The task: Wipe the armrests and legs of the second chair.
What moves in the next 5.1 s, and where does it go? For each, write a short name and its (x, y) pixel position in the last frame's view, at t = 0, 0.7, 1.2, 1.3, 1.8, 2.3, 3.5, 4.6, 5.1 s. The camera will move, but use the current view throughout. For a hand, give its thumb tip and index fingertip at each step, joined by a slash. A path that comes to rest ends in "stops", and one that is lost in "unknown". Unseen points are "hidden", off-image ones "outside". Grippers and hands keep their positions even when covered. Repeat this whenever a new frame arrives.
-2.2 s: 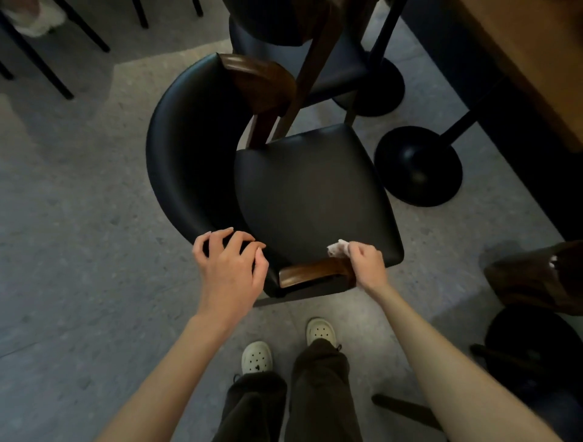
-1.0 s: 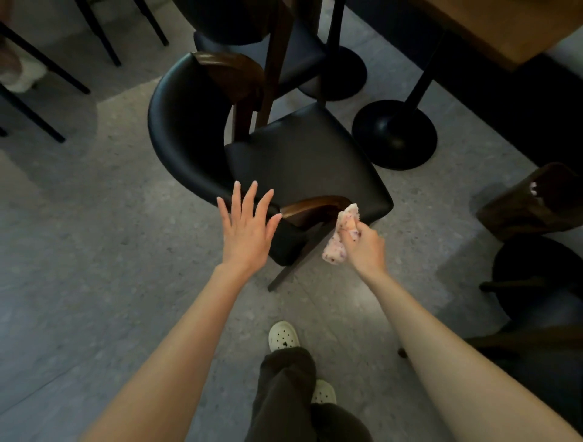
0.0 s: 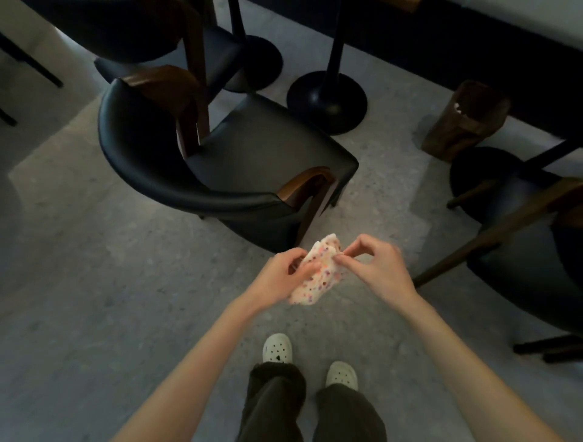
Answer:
pink speckled cloth: (318, 270) (308, 254) (305, 234) (311, 224) (320, 203) (300, 241) (292, 255) (279, 287) (281, 309)
left hand: (318, 264)/(317, 268) (301, 251)/(296, 248) (286, 230)/(289, 229) (292, 226)/(292, 218) (312, 220)/(311, 205) (295, 248)/(295, 237) (288, 260)/(288, 254) (277, 284)/(277, 283) (282, 306)/(270, 297)
right hand: (334, 259)/(342, 259) (332, 235)/(335, 238) (338, 217)/(341, 219) (342, 209)/(347, 206) (322, 199)/(339, 178) (302, 241)/(315, 226) (295, 253)/(307, 237) (283, 282)/(283, 279) (292, 300)/(293, 297)

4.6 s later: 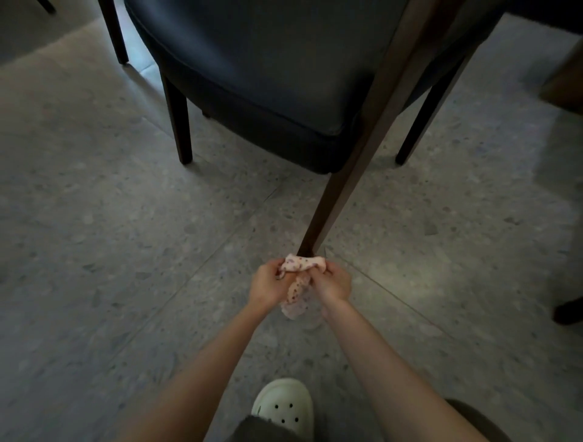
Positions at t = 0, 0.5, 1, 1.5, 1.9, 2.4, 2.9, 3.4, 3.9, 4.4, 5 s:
pink speckled cloth: (300, 278) hidden hidden hidden hidden hidden hidden outside outside outside (160, 47)

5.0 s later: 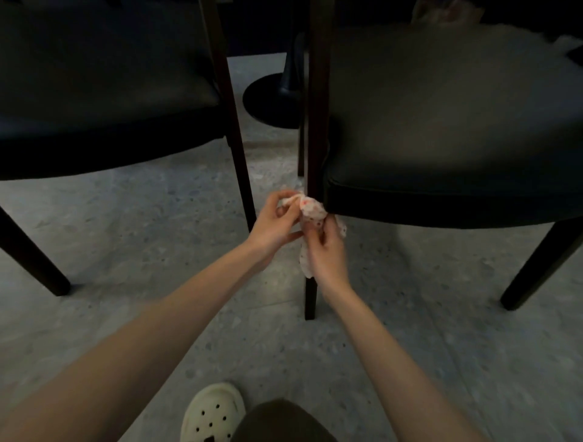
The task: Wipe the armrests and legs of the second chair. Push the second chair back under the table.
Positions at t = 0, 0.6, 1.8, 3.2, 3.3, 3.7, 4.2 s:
pink speckled cloth: (311, 217) (311, 308) hidden outside outside outside outside
black leather chair with wooden arms: (446, 118) (446, 118) (446, 118) (451, 177) (449, 182) (455, 193) (451, 190)
left hand: (300, 201)/(298, 196) (301, 296)/(300, 295) unknown
right hand: (306, 218)/(310, 205) (301, 302)/(305, 289) unknown

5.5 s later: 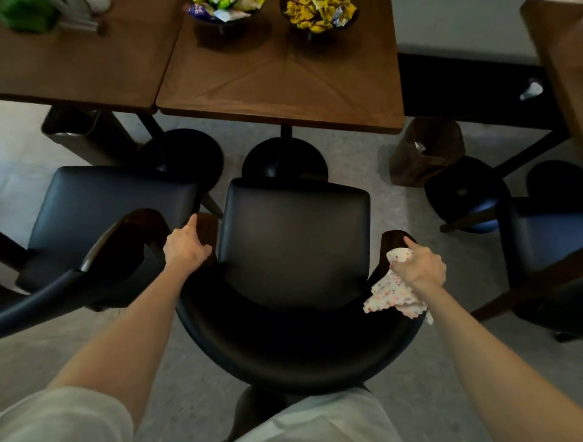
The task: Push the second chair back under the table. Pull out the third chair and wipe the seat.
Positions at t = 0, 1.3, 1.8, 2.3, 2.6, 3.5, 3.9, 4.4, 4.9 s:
pink speckled cloth: (395, 290) outside outside outside outside outside outside outside outside
black leather chair with wooden arms: (296, 275) (286, 245) stops
black leather chair with wooden arms: (548, 264) (548, 264) (548, 264) (548, 264) (548, 264) (568, 276) (575, 279) outside outside
left hand: (208, 247)/(191, 213) (460, 423)/(474, 338) outside outside outside outside outside outside outside
right hand: (394, 261)/(408, 235) (528, 411)/(546, 400) outside outside outside outside outside outside outside

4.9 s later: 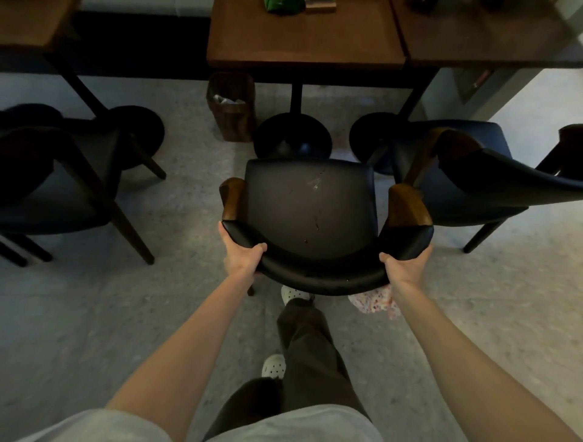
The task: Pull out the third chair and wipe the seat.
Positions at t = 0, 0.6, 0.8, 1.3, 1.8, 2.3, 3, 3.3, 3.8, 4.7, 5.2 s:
pink speckled cloth: (373, 301) (380, 314) (394, 323) (367, 284) (252, 195) (159, 121) (262, 90) (279, 109) (294, 128) (312, 182) (296, 176)
black leather chair with wooden arms: (314, 225) (314, 230) (314, 230) (295, 229) stops
left hand: (266, 247)/(219, 225) (266, 252)/(218, 232) (261, 251)/(218, 233) (322, 255)/(333, 208) (233, 167)/(230, 166) (148, 100)/(160, 103) (259, 78)/(258, 81) (285, 99)/(283, 102) (301, 120)/(302, 122) (307, 171)/(311, 172) (309, 167)/(319, 165)
right hand: (382, 253)/(429, 244) (382, 260)/(429, 257) (389, 269)/(423, 253) (367, 234)/(372, 206) (250, 151)/(243, 114) (189, 116)/(184, 103) (272, 97)/(280, 100) (284, 113)/(290, 119) (296, 139)/(300, 134) (304, 188)/(316, 182) (286, 168)/(305, 174)

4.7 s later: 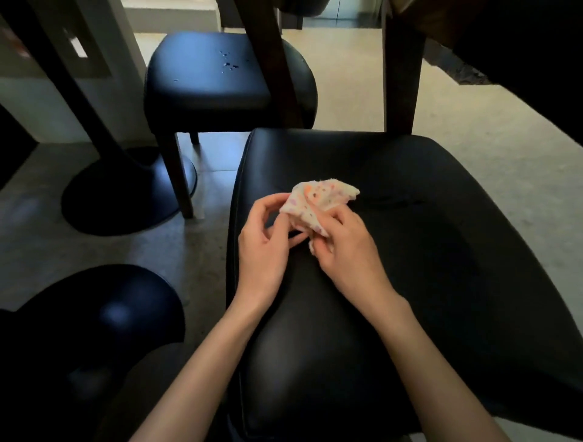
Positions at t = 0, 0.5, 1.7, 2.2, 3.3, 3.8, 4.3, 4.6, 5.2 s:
pink speckled cloth: (315, 200) (309, 238) (390, 190) (443, 195) (402, 193) (444, 189) (351, 217) (451, 204) (426, 205)
left hand: (286, 211)/(293, 197) (254, 223)/(252, 197) (259, 201)/(258, 176) (274, 185)/(271, 171) (274, 172)/(276, 157) (274, 172)/(275, 156) (275, 174)/(276, 158) stops
right hand: (314, 236)/(306, 200) (277, 273)/(293, 218) (380, 213)/(375, 185) (434, 217)/(446, 188) (390, 175)/(393, 184) (439, 185)/(449, 181) (358, 212)/(348, 204) (449, 205)/(465, 206) (409, 208)/(433, 185)

